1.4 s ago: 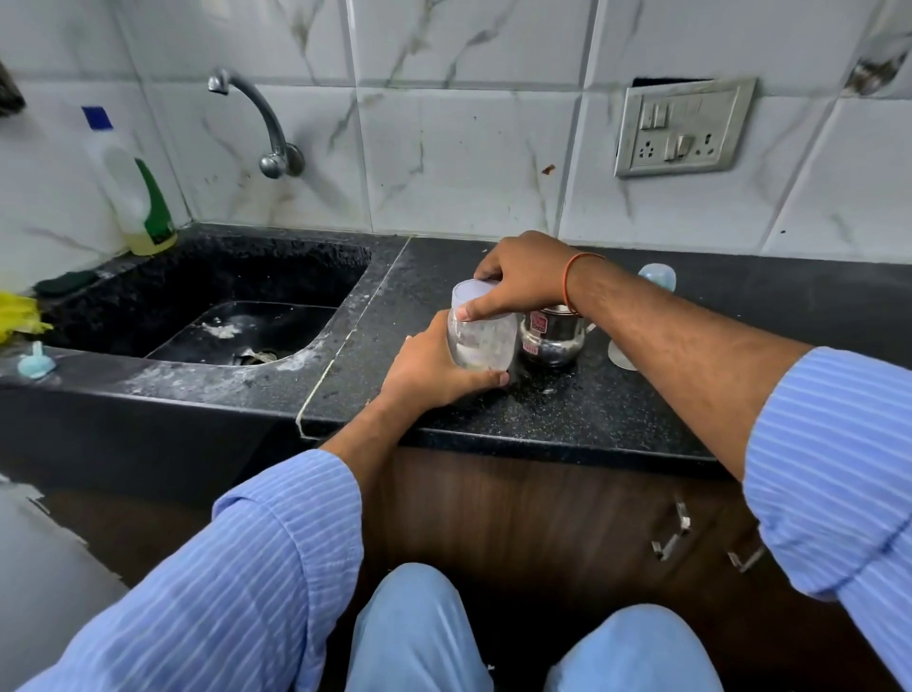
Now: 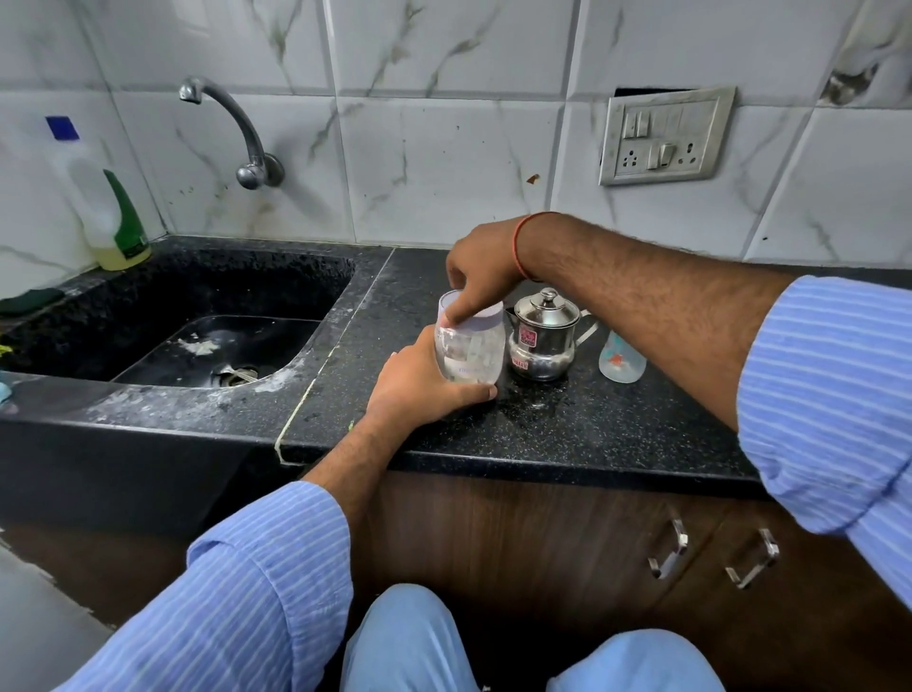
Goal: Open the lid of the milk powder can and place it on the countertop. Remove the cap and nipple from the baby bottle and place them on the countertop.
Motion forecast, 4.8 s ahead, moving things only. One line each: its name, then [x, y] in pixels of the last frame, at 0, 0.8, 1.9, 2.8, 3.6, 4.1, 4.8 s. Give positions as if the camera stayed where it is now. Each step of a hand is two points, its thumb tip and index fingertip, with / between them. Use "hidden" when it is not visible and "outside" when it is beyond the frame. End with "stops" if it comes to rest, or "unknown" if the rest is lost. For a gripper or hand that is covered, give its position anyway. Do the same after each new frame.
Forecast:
lavender jar lid: [467, 305] [466, 304] [509, 248] [747, 398] [752, 378] stops
clear baby bottle: [623, 360] [623, 360] [623, 360] [623, 360] [626, 352] [603, 380] [561, 391]
clear bottle cap: [645, 290] [645, 290] [645, 290] [645, 290] [649, 291] [629, 314] [586, 329]
bottle nipple with blue ring: [638, 311] [638, 311] [638, 311] [638, 311] [639, 311] [617, 334] [567, 358]
left hand: [496, 391]/[452, 338] [495, 389]/[452, 337] [496, 388]/[451, 332] [496, 389]/[451, 329] [502, 366]/[399, 285] [536, 392]/[527, 336] [594, 414]/[554, 373]
right hand: [438, 338]/[468, 300] [451, 337]/[453, 293] [479, 297]/[472, 244] [694, 417]/[710, 357] [625, 330]/[642, 292] [595, 344]/[611, 314] [551, 354]/[560, 318]

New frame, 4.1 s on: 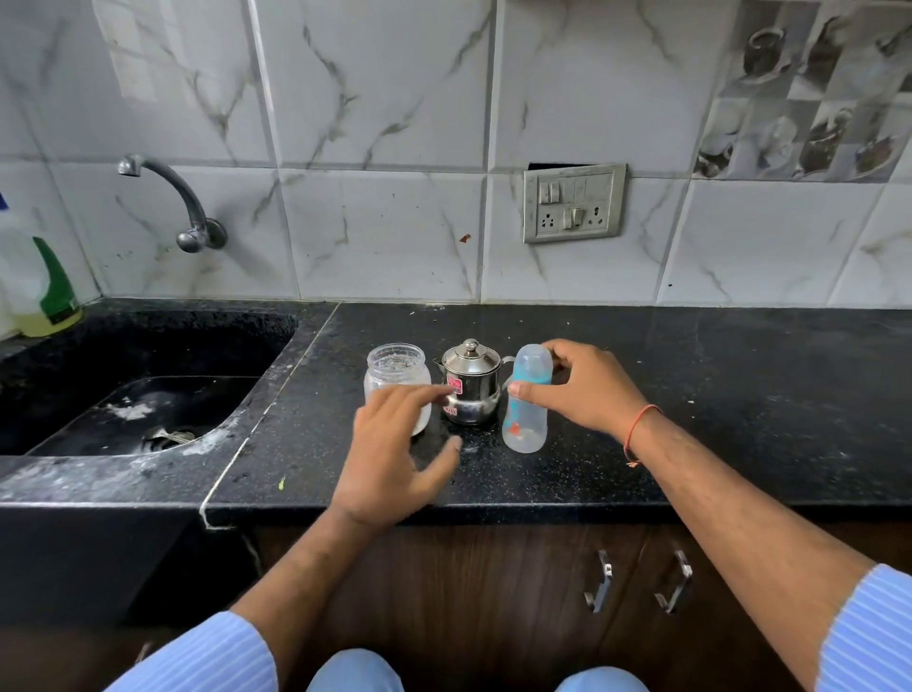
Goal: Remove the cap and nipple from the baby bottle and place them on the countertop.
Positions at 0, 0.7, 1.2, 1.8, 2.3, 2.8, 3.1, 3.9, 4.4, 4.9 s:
clear baby bottle: [526, 421] [487, 434] stops
clear bottle cap: [533, 361] [485, 378] [503, 319] [556, 375] [557, 373] [557, 381] [556, 375] [556, 375] [556, 375] hidden
bottle nipple with blue ring: [532, 378] [487, 403] [489, 394] stops
left hand: [457, 437]/[447, 385] [514, 454]/[481, 417] [517, 455]/[484, 425] [518, 452]/[484, 428] [517, 451]/[484, 431] [515, 456]/[487, 429] stops
right hand: [511, 389]/[526, 360] [467, 400]/[476, 367] [498, 329]/[502, 299] [551, 377]/[549, 352] [551, 378]/[564, 371] [552, 396]/[563, 382] [553, 385]/[564, 350] [473, 407]/[483, 384] [476, 412]/[481, 388] [470, 409]/[471, 386]

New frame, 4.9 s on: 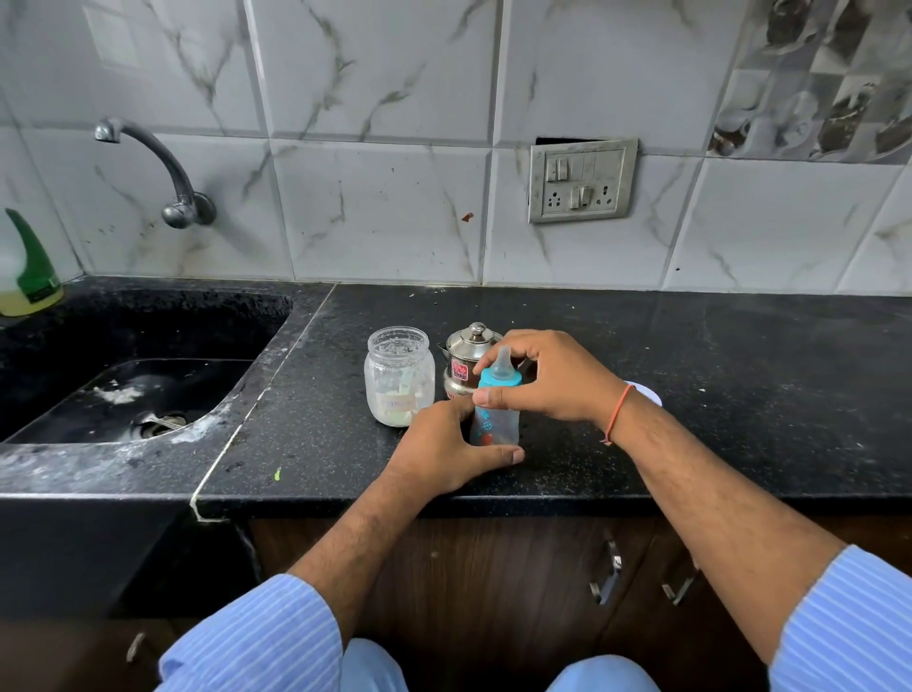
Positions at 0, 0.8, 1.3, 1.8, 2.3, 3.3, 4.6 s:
bottle nipple with blue ring: [500, 375] [499, 376] [500, 377] [501, 374] [500, 374] [501, 374] [594, 333]
right hand: [478, 397]/[479, 372] [501, 395]/[480, 336] [503, 396]/[483, 329] [487, 393]/[484, 332] [492, 396]/[480, 321] [500, 392]/[498, 329] [586, 350]/[604, 319]

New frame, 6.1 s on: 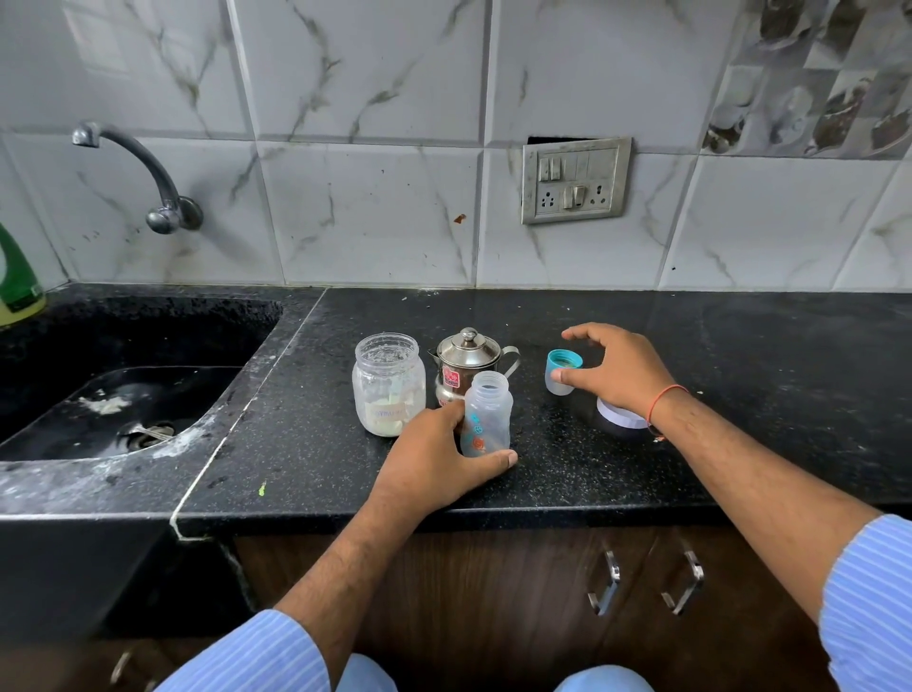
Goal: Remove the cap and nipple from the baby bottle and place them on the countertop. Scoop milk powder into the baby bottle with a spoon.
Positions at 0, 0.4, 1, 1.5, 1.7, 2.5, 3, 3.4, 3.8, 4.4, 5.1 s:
clear baby bottle: [486, 419] [488, 426] [450, 445] stops
pale green measuring spoon: hidden hidden hidden hidden hidden [394, 372] [389, 365] [378, 368] [372, 373] [381, 401] [389, 393]
left hand: [514, 454]/[479, 428] [515, 451]/[480, 420] [417, 421]/[329, 366] [410, 420]/[366, 353] [406, 419]/[361, 346] [410, 424]/[363, 355] [403, 419]/[354, 355] [404, 428]/[362, 360] [403, 423]/[361, 356] [412, 424]/[362, 352] [411, 419]/[363, 346]
right hand: [554, 376]/[562, 337] [534, 356]/[540, 313] [422, 340]/[418, 339] [391, 362]/[381, 357] [395, 377]/[386, 357] [401, 374]/[415, 367] [404, 366]/[408, 367] [382, 369]/[383, 368] [372, 375]/[380, 376] [378, 409]/[384, 404] [403, 392]/[402, 389]

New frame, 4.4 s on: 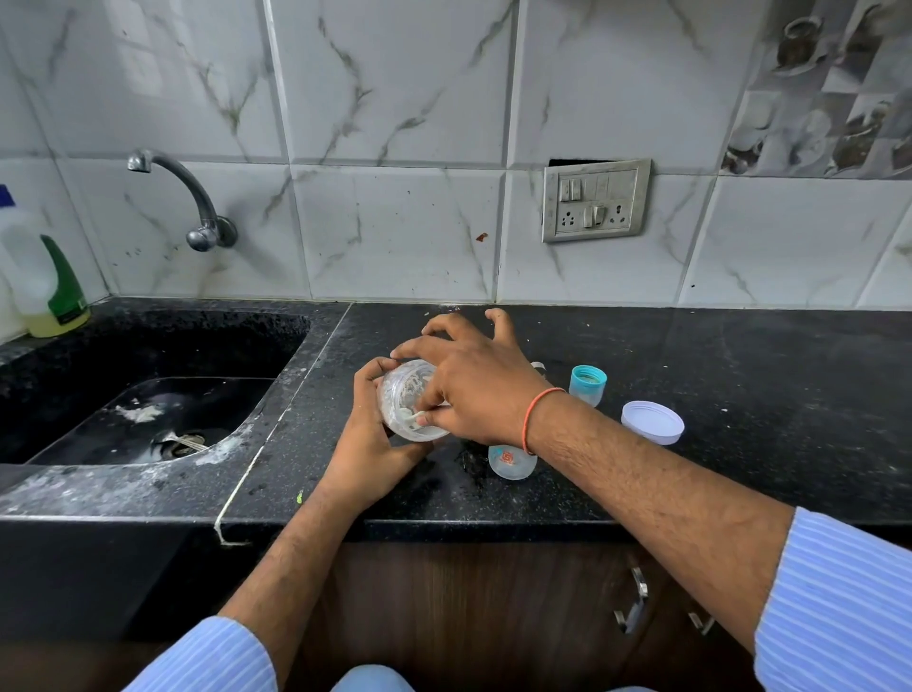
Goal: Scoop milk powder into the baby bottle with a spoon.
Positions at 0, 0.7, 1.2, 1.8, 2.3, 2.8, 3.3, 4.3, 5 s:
clear baby bottle: [512, 459] [512, 459] [512, 459] [512, 459] [512, 459] [512, 459] [512, 459] [529, 429] [516, 429]
pale green measuring spoon: [416, 414] [422, 406] [419, 411] [407, 405] [409, 389] [426, 356] [505, 344] [532, 387] [521, 390]
left hand: [442, 437]/[396, 366] [442, 431]/[398, 361] [441, 430]/[393, 366] [442, 432]/[374, 370] [450, 433]/[392, 360] [444, 431]/[386, 366] [442, 425]/[373, 385] [541, 455]/[506, 391] [529, 446]/[508, 413]
right hand: [413, 421]/[418, 416] [436, 405]/[434, 402] [415, 414]/[421, 416] [403, 409]/[403, 418] [402, 379]/[403, 389] [450, 330]/[446, 342] [537, 326]/[531, 337] [547, 365]/[547, 375] [537, 378]/[535, 383]

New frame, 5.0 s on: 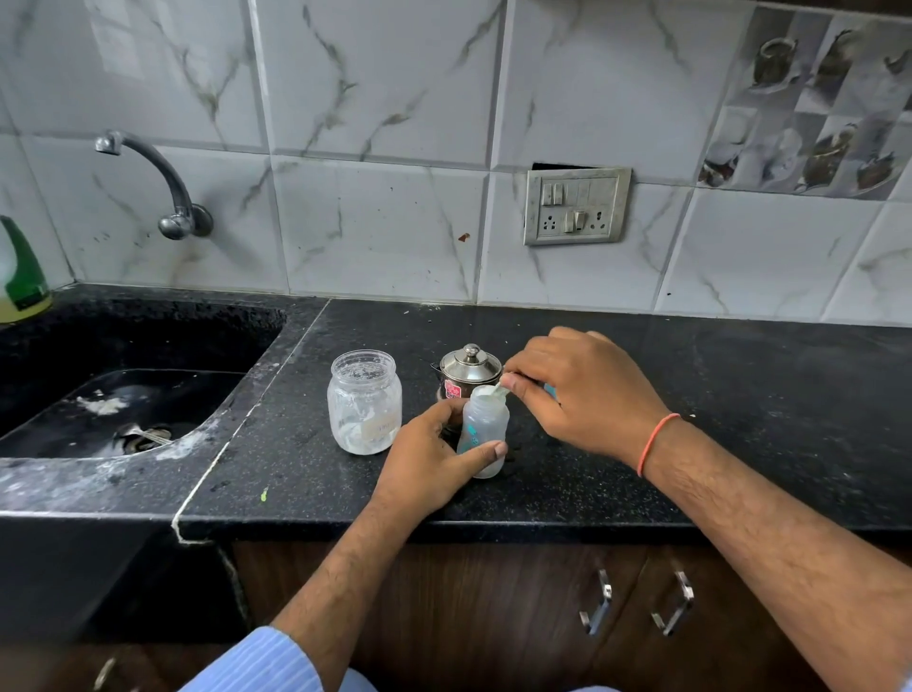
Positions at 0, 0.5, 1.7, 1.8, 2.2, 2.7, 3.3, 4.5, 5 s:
clear baby bottle: [484, 429] [484, 428] [483, 429] [484, 428] [464, 443] stops
pale green measuring spoon: [493, 391] [494, 390] [496, 388] [504, 377] [509, 348] [426, 334] [369, 377] [363, 390] [355, 391]
left hand: [500, 447]/[481, 414] [503, 448]/[479, 409] [504, 450]/[474, 406] [509, 454]/[474, 402] [431, 428]/[366, 384] [395, 432]/[347, 360] [395, 431]/[351, 356] [396, 437]/[357, 357] [392, 436]/[348, 358]
right hand: [508, 379]/[507, 384] [510, 376]/[510, 381] [522, 370]/[519, 373] [531, 358]/[529, 364] [552, 329]/[537, 346] [464, 318]/[458, 334] [382, 379]/[395, 377] [378, 393]/[379, 392] [371, 388]/[377, 390]

